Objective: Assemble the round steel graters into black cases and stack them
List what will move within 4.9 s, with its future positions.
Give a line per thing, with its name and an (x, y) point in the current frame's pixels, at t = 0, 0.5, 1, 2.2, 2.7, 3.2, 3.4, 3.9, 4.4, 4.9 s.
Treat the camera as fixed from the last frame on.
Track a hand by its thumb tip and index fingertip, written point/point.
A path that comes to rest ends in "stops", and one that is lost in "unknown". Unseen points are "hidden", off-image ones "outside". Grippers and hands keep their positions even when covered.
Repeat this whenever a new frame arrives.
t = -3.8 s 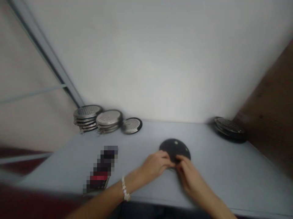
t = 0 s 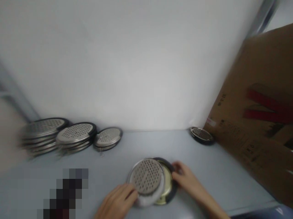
round black case: (166, 181) (172, 181) (187, 167) stops
gold metal base plate: (159, 182) (163, 183) (153, 197) (151, 197) (153, 198) (153, 196) (153, 196) (152, 197) (152, 198) (151, 200)
perforated steel grater disc: (147, 176) (126, 165) (126, 165) (129, 157) (148, 188) (152, 198) (152, 198) (155, 196) (152, 198) (152, 199)
perforated silver cover: (146, 182) (131, 162) stops
left hand: (126, 196)/(136, 200) (140, 202)/(145, 192) outside/(138, 200) (130, 169)/(128, 157) (142, 212)/(149, 184) outside/(155, 199) outside/(155, 198) outside/(159, 203) outside/(163, 196) outside/(162, 195)
right hand: (173, 175)/(170, 169) (177, 173)/(173, 168) (196, 159)/(195, 156) outside/(164, 172) outside/(163, 172) outside/(165, 172) outside/(164, 172) outside/(162, 175) outside/(161, 175) (157, 215)/(160, 176)

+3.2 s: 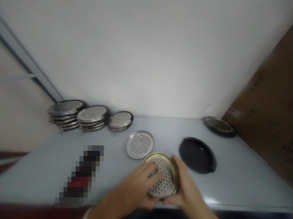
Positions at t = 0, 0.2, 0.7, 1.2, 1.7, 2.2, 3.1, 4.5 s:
left hand: (156, 200)/(163, 179) (154, 199)/(163, 178) (163, 201)/(166, 183) (166, 203)/(170, 178) (162, 198)/(170, 176) (163, 198)/(170, 176) (166, 213)/(171, 172) (137, 162)/(141, 160)
right hand: (159, 211)/(173, 157) (159, 205)/(172, 157) (159, 201)/(170, 159) (159, 197)/(170, 159) (163, 192)/(168, 160) (163, 190)/(168, 160) (160, 194)/(167, 161) (156, 212)/(161, 169)

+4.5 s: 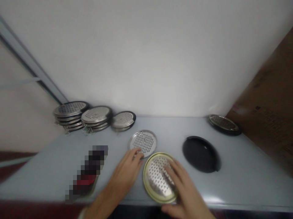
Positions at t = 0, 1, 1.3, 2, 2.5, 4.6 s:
round black case: (201, 154) (201, 154) (201, 154) (201, 154) (202, 153) (177, 171)
perforated silver cover: (143, 144) (155, 159) (163, 171) (162, 175) (164, 175) hidden
left hand: (141, 161)/(145, 159) (143, 151)/(142, 158) (152, 157)/(151, 164) (148, 166)/(151, 159) (160, 208)/(161, 167) (131, 157)/(133, 159)
right hand: (161, 209)/(165, 168) (169, 190)/(181, 158) (173, 191)/(181, 165) (169, 199)/(168, 176) (212, 146)/(213, 139) (186, 164)/(182, 151)

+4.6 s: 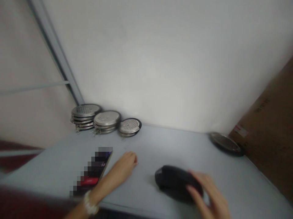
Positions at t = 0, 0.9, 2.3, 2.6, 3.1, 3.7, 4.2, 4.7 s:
round black case: (179, 184) (169, 168) stops
small metal clip: hidden (163, 165) (164, 178) (167, 177) (171, 175) (172, 173) (173, 172) (172, 174)
left hand: (134, 163)/(136, 166) (165, 166)/(162, 165) (163, 177)/(169, 179) (166, 190)/(173, 196) (170, 177)/(175, 175) (172, 177)/(172, 178) (176, 175)/(173, 174) (175, 171)/(172, 175)
right hand: (188, 177)/(185, 163) (163, 170)/(161, 167) (159, 180)/(160, 183) (158, 202)/(163, 206) (168, 177)/(166, 186) (171, 179)/(167, 184) (176, 175)/(170, 181) (174, 175)/(169, 181)

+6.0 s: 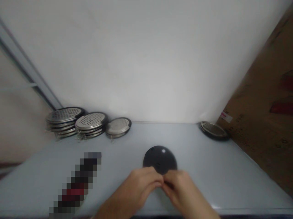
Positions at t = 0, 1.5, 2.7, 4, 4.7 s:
round black case: (160, 164) (160, 164) (160, 164) (160, 164) (160, 154)
small metal clip: hidden (161, 169) (154, 179) (157, 181) hidden
left hand: (160, 182)/(166, 190) (161, 166)/(153, 168) (149, 175)/(153, 181) (155, 180)/(157, 182) (152, 165)/(157, 156)
right hand: (161, 181)/(159, 191) (165, 172)/(160, 180) (161, 183)/(153, 185) (163, 184)/(157, 189) (155, 169)/(143, 164)

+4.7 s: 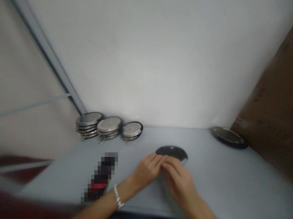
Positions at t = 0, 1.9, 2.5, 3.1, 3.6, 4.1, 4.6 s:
round black case: (172, 156) (136, 126) stops
round black case: (230, 139) (222, 141) (187, 170) (212, 166) (215, 166) stops
pale gold metal base plate: hidden hidden (176, 166) (181, 171) (181, 171) (181, 171) (177, 179)
perforated steel grater disc: (229, 136) (218, 136) (170, 166) (147, 159) (148, 159) (149, 157) (177, 180)
perforated silver cover: (228, 136) (217, 137) (172, 169) (149, 161) stops
right hand: (168, 169)/(157, 164) (229, 139)/(232, 138) (198, 162)/(194, 156) (220, 155)/(214, 151) (198, 168)/(192, 158) (199, 179)/(190, 168) (201, 183)/(190, 175)

